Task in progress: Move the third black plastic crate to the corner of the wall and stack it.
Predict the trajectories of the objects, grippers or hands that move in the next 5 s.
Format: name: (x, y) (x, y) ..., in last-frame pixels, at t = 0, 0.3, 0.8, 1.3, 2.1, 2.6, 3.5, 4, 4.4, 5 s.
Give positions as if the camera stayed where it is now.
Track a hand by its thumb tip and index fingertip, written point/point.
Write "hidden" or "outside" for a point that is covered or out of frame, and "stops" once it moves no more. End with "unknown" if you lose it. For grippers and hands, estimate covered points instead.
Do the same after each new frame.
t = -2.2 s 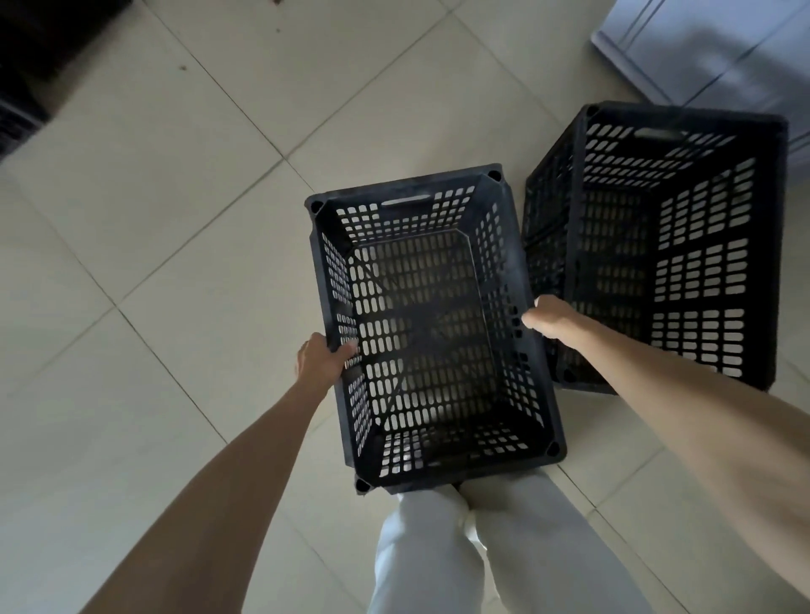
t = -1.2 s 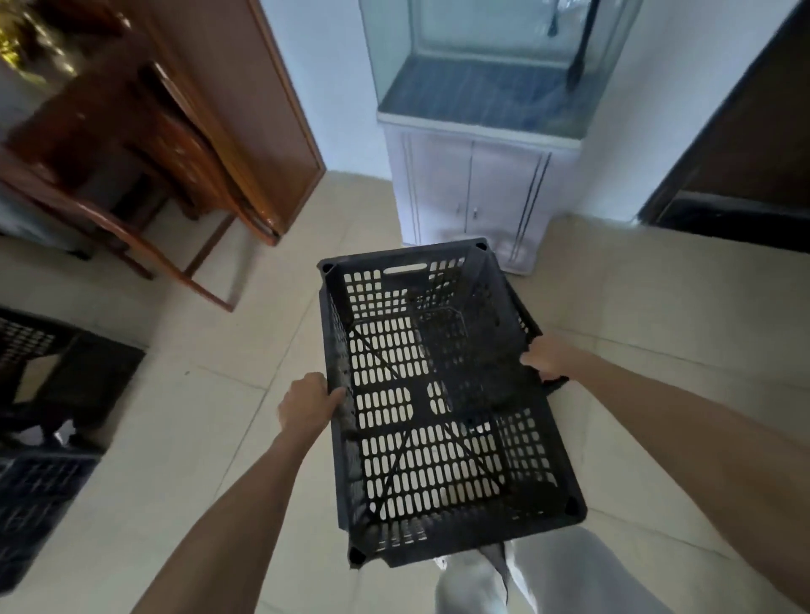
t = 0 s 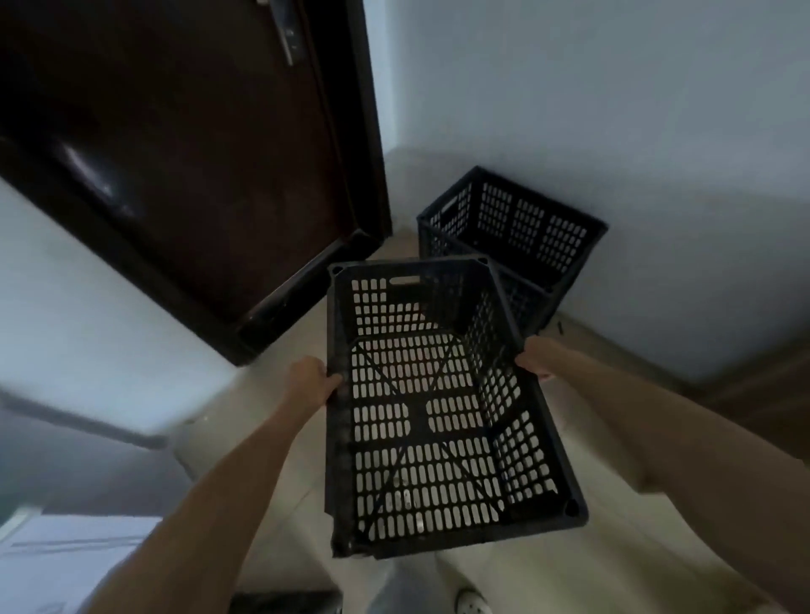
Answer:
black plastic crate: (440, 405) (441, 246) (504, 110) (575, 54) (581, 56) (615, 70) (602, 82) (596, 85) (615, 64) (556, 68)
left hand: (340, 376)/(327, 386) (362, 235)/(349, 245) (406, 153)/(393, 161) (443, 132)/(434, 138) (458, 151)/(448, 163) (489, 165)/(478, 179) (603, 174)/(592, 187) (614, 171)/(600, 184) (564, 149)/(551, 149) (474, 145)/(470, 139)
right hand: (520, 358)/(526, 372) (546, 257)/(547, 262) (574, 154)/(580, 166) (585, 110)/(591, 115) (560, 100)/(571, 97) (571, 103)/(580, 103) (605, 165)/(587, 168) (606, 162)/(597, 168) (575, 162)/(561, 162) (487, 155)/(491, 159)

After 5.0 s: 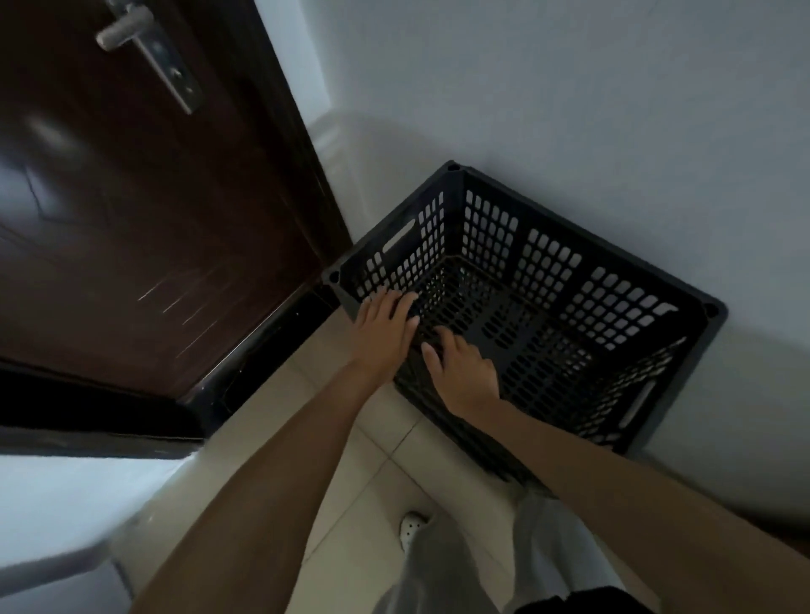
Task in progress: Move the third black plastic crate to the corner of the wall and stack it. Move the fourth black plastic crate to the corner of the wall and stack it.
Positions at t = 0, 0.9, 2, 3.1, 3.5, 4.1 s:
black plastic crate: (519, 323) (486, 294) (448, 214) (372, 239) (372, 239) hidden
left hand: (410, 317)/(408, 295) (428, 317)/(437, 303) (417, 225)/(417, 187) (286, 242)/(298, 238) (195, 369)/(194, 360) outside
right hand: (426, 345)/(439, 330) (422, 342)/(428, 328) (416, 225)/(416, 176) (326, 222)/(316, 209) (238, 315)/(236, 307) (61, 578)/(61, 585)

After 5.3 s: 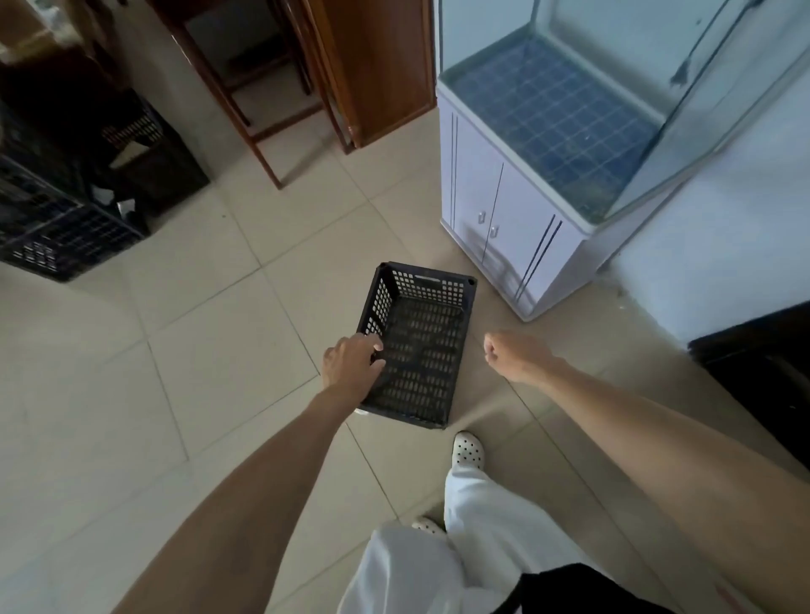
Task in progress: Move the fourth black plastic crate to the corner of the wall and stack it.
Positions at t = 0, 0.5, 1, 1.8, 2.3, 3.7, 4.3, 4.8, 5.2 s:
black plastic crate with white label: (415, 342) (415, 342) (415, 342) (410, 346) (404, 355) outside hidden hidden hidden
left hand: (380, 357)/(379, 346) (360, 304)/(360, 298) (354, 308)/(353, 304) (371, 327)/(361, 323) (370, 316)/(355, 311) outside unknown
right hand: (490, 348)/(493, 355) (477, 337)/(476, 339) (435, 350)/(438, 356) (451, 357)/(458, 359) (457, 380)/(453, 380) outside unknown

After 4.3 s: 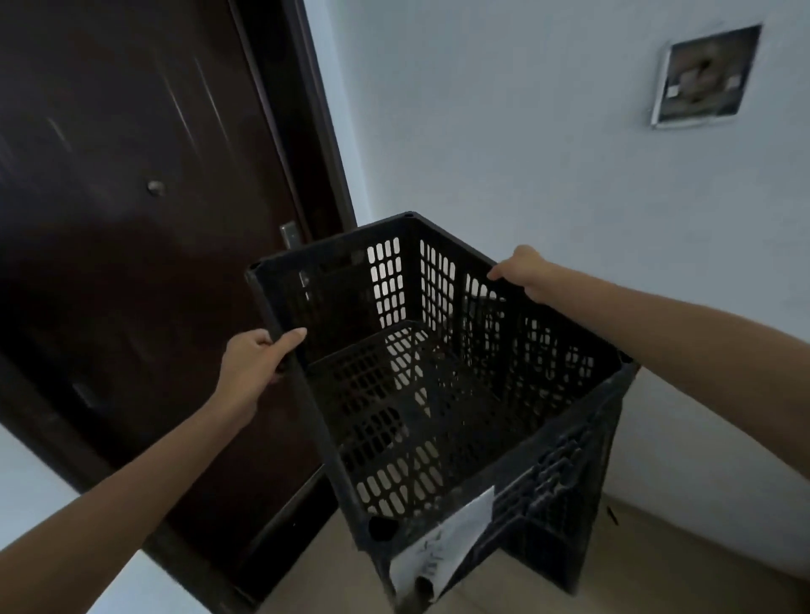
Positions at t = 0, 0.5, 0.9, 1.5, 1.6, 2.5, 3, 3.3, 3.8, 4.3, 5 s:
black plastic crate with white label: (437, 392) (523, 311) (554, 288) (541, 289) (542, 290) (529, 268) (531, 271) (532, 269) (530, 264) (531, 263) (523, 269)
left hand: (304, 329)/(277, 355) (430, 262)/(422, 278) (468, 256)/(467, 266) (479, 257)/(480, 270) (481, 256)/(478, 271) (517, 270)/(509, 278) (532, 273)/(516, 284) (536, 271)/(522, 286) (573, 261)/(580, 257) (575, 246)/(578, 238) (682, 277)/(706, 284)
right hand: (489, 274)/(505, 265) (561, 218)/(575, 208) (578, 213)/(581, 203) (552, 216)/(551, 213) (552, 216)/(552, 214) (550, 290)/(538, 267) (569, 290)/(554, 266) (568, 288)/(557, 268) (564, 290)/(576, 269) (581, 257)/(584, 254) (631, 228)/(616, 224)

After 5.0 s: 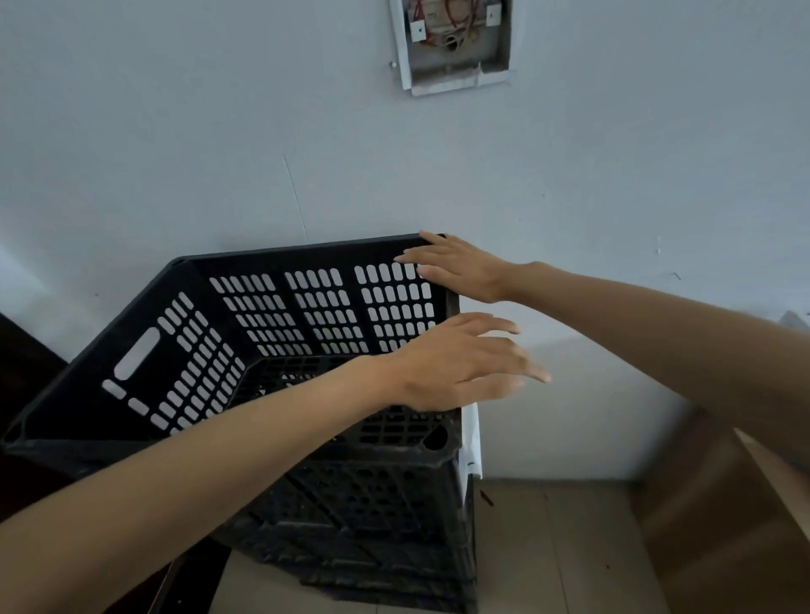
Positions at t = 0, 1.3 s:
left hand: (513, 375)/(544, 371) (157, 329)/(131, 281)
right hand: (420, 267)/(400, 257) (177, 327)/(137, 275)

